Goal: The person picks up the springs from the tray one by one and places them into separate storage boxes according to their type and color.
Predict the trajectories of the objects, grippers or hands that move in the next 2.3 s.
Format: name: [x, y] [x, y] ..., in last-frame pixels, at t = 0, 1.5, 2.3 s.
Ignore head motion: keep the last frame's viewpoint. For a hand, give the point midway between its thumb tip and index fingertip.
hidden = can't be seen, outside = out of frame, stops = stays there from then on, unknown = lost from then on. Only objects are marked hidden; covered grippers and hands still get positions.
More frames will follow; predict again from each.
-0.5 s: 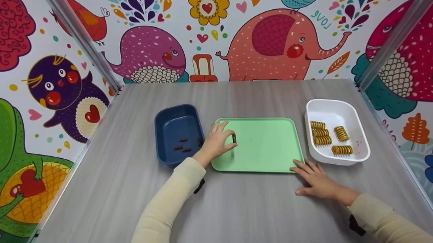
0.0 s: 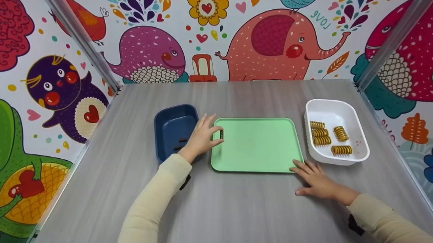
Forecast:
small dark brown spring: [221, 134] [185, 126] [182, 135]
left hand: [222, 138] [186, 129] [183, 139]

